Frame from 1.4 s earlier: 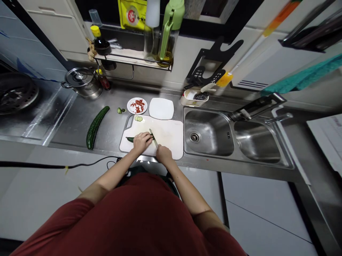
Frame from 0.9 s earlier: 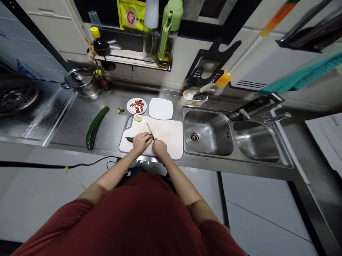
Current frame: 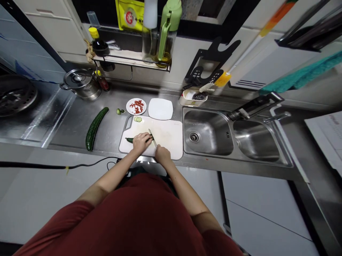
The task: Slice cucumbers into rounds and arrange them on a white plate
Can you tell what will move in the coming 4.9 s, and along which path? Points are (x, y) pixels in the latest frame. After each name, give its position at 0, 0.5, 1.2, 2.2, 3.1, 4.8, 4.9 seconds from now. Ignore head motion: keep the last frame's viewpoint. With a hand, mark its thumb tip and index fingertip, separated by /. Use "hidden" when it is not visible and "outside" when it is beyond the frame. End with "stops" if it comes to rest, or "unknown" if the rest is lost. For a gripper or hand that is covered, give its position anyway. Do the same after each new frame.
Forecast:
steel cleaver with black handle: (154, 140) (152, 135) (153, 137) (155, 141) (163, 139) (166, 142) (166, 141)
thin cucumber round: hidden hidden hidden hidden (157, 133) (139, 121) (139, 121)
left hand: (151, 139)/(152, 138) (151, 139)/(152, 137) (151, 139)/(152, 138) (151, 138)/(151, 136) (143, 131)/(143, 127) (139, 121)/(138, 120) (138, 121)/(137, 120)
right hand: (159, 150)/(158, 149) (156, 144)/(155, 143) (157, 146)/(156, 146) (160, 152)/(159, 151) (169, 146)/(169, 141) (172, 149)/(173, 142) (172, 149)/(173, 142)

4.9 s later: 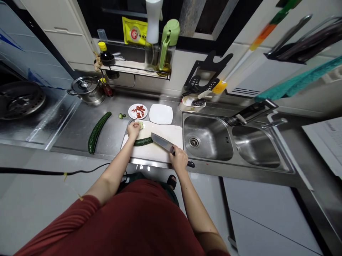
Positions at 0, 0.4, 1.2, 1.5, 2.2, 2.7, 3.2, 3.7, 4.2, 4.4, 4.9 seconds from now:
steel cleaver with black handle: (167, 145) (167, 145) (167, 145) (167, 145) (165, 141) (163, 139) (160, 143) (157, 144) (157, 144) (157, 145) (158, 149)
left hand: (140, 126)/(139, 124) (141, 124)/(140, 122) (143, 124)/(141, 124) (143, 124)/(141, 124) (146, 133)/(145, 132) (149, 138)/(149, 137) (151, 143)/(151, 141) stops
right hand: (173, 153)/(173, 146) (172, 152)/(173, 146) (172, 152)/(172, 146) (172, 152)/(172, 145) (170, 147)/(171, 145) (166, 146)/(166, 144) (163, 150)/(164, 151) (161, 152)/(161, 152) (161, 152)/(161, 152) (160, 152)/(160, 153) (162, 158)/(162, 159)

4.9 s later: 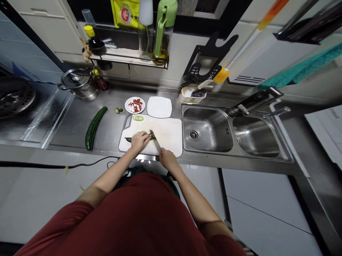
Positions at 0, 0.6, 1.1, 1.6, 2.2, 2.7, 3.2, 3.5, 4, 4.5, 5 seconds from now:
steel cleaver with black handle: (157, 144) (153, 137) (154, 140) (153, 137) (154, 141) (151, 135) (154, 141) (153, 139) (152, 137) (153, 140) (151, 134)
right hand: (161, 152)/(161, 153) (158, 147)/(158, 146) (159, 149)/(158, 149) (157, 147)/(157, 147) (160, 152)/(159, 151) (156, 145)/(155, 144) (160, 151)/(159, 151) (158, 148)/(157, 148) (157, 146)/(156, 146) (158, 149)/(157, 149) (155, 143)/(155, 143)

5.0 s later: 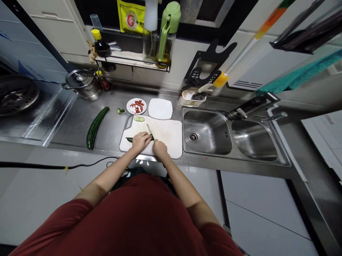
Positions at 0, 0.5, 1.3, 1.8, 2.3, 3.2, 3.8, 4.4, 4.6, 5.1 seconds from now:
steel cleaver with black handle: (152, 135) (154, 142) (153, 139) (156, 145) (157, 146) (161, 142) (164, 141) (166, 144) (166, 144) (169, 142)
thin cucumber round: hidden hidden hidden hidden hidden (157, 135) (157, 133) (156, 136) (156, 134) (143, 120)
left hand: (151, 138)/(151, 138) (150, 138)/(151, 137) (151, 138)/(151, 137) (151, 137)/(151, 137) (150, 136)/(150, 136) (149, 133)/(149, 134) (152, 130)/(152, 127) (158, 138)/(159, 134) (157, 133)/(157, 132) (143, 120)/(142, 118)
right hand: (156, 144)/(155, 144) (159, 152)/(159, 152) (158, 148)/(157, 148) (161, 155)/(160, 155) (162, 157)/(162, 157) (167, 150)/(167, 148) (168, 148)/(170, 141) (169, 151)/(170, 144) (169, 151)/(171, 144) (173, 150)/(175, 144)

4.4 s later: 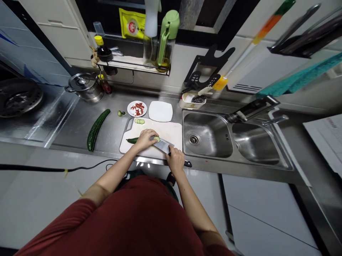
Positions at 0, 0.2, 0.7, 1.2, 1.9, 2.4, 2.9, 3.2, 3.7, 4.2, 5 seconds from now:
steel cleaver with black handle: (166, 146) (166, 147) (169, 145) (169, 145) (169, 144) (165, 141) (162, 141) (162, 141) (161, 142) (160, 140) (155, 140)
thin cucumber round: (156, 139) (156, 136) (144, 122) stops
left hand: (158, 140)/(159, 137) (157, 136)/(157, 135) (143, 122)/(142, 121) (143, 122)/(142, 120) (145, 125)/(145, 125) (145, 134)/(145, 134) (145, 135)/(145, 135) (146, 135)/(146, 136) (147, 139)/(148, 137) (149, 143)/(148, 138) (149, 140)/(151, 138)
right hand: (168, 153)/(170, 146) (169, 153)/(171, 146) (173, 152)/(175, 146) (172, 152)/(174, 147) (172, 151)/(174, 146) (168, 149)/(170, 145) (166, 149)/(167, 146) (165, 148)/(166, 145) (164, 147)/(166, 144) (164, 146)/(164, 148) (159, 147)/(159, 149)

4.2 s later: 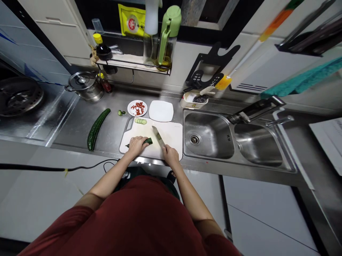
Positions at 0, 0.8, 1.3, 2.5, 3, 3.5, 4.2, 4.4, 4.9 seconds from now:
steel cleaver with black handle: (160, 140) (155, 140) (154, 140) (154, 139) (151, 136) (153, 140) (154, 143) (154, 143) (152, 140)
right hand: (164, 147)/(164, 148) (159, 148)/(159, 150) (158, 149)/(158, 150) (157, 149)/(157, 149) (155, 144)/(154, 144) (157, 149)/(156, 150) (158, 151)/(157, 151) (159, 153)/(158, 153) (157, 148)/(156, 149)

